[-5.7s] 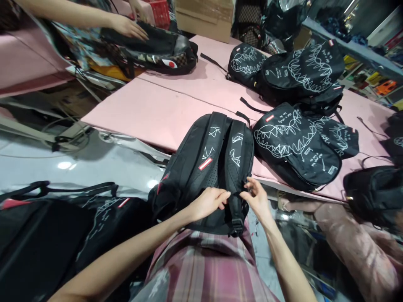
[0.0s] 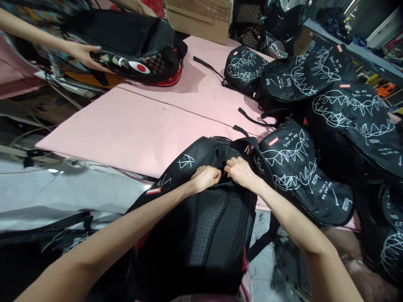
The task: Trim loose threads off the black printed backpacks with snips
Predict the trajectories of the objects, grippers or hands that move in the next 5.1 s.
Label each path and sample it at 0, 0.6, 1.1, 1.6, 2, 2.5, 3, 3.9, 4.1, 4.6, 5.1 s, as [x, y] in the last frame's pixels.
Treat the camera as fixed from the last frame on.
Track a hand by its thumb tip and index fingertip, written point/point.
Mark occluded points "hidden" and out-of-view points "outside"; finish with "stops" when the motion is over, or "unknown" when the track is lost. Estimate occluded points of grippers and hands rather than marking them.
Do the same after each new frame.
black backpack with white print: [195, 216] [191, 231] [184, 285] outside [179, 283] [173, 283] [182, 263] [195, 240] [194, 238] [202, 226] [201, 227]
black thread snips: [239, 174] [236, 182] [236, 259] [213, 271] [235, 241] [225, 233] [227, 227] [226, 208] [236, 195] hidden hidden
left hand: [217, 178]/[217, 182] [199, 194]/[200, 198] outside outside [171, 300]/[193, 301] [173, 298]/[191, 298] [178, 271]/[195, 270] [195, 239]/[211, 236] [210, 218]/[210, 220] [220, 201]/[216, 207] [216, 188]/[214, 192]
right hand: [227, 173]/[227, 173] [234, 188]/[232, 183] [240, 262]/[231, 253] [212, 287]/[211, 266] [232, 253]/[226, 240] [225, 245]/[221, 235] [223, 239]/[220, 230] [226, 215]/[225, 209] [233, 200]/[233, 197] [238, 194]/[237, 191] [237, 193]/[236, 192]

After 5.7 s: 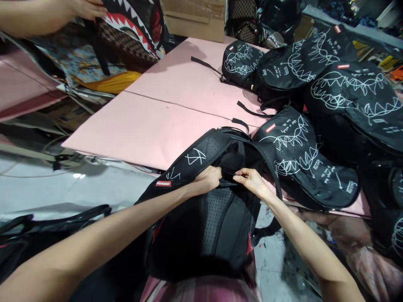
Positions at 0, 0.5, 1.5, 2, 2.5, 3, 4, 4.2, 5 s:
black backpack with white print: [205, 208] [206, 207] [205, 206] [199, 204] [200, 202] [188, 201] [210, 181] [208, 180] [207, 177]
black thread snips: hidden hidden hidden hidden [255, 272] [253, 249] [276, 222] [279, 223] [282, 223]
left hand: [217, 178]/[219, 181] [224, 178]/[225, 180] [220, 173]/[219, 177] [196, 126]/[197, 123] [169, 205]/[180, 193] [141, 247]/[152, 232] [198, 243]/[166, 212] [197, 243]/[166, 210] unknown
right hand: [233, 178]/[232, 177] [234, 174]/[234, 176] [231, 175]/[229, 179] [243, 177]/[240, 172] [245, 267]/[240, 268] [245, 253]/[242, 254] [270, 222]/[268, 218] [268, 223]/[268, 218] [272, 220]/[268, 212]

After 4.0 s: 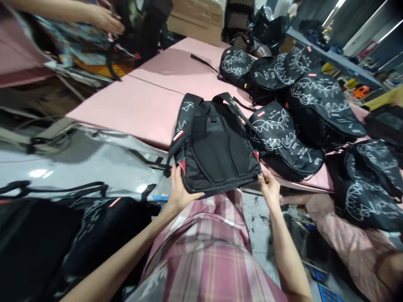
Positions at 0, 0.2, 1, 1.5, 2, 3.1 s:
black backpack with white print: [215, 144] [213, 144] [213, 143] [213, 145] [215, 149] [203, 151]
black thread snips: [264, 177] [266, 177] [268, 175] [261, 169] [256, 166] [201, 151]
right hand: [259, 176]/[258, 176] [258, 176]/[258, 177] [261, 172]/[258, 171] [255, 166]/[254, 164] [252, 163]/[252, 161] [198, 154]/[202, 148]

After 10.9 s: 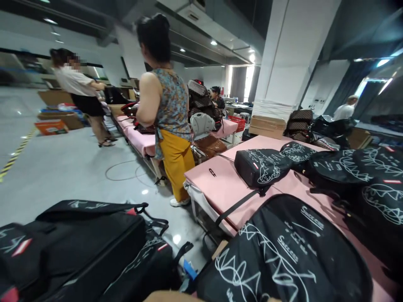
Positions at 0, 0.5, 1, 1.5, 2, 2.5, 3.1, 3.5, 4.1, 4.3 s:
black backpack with white print: [271, 266] [267, 265] [262, 264] [256, 265] [260, 263] [261, 265] [266, 266] [267, 269] [272, 272] [272, 275]

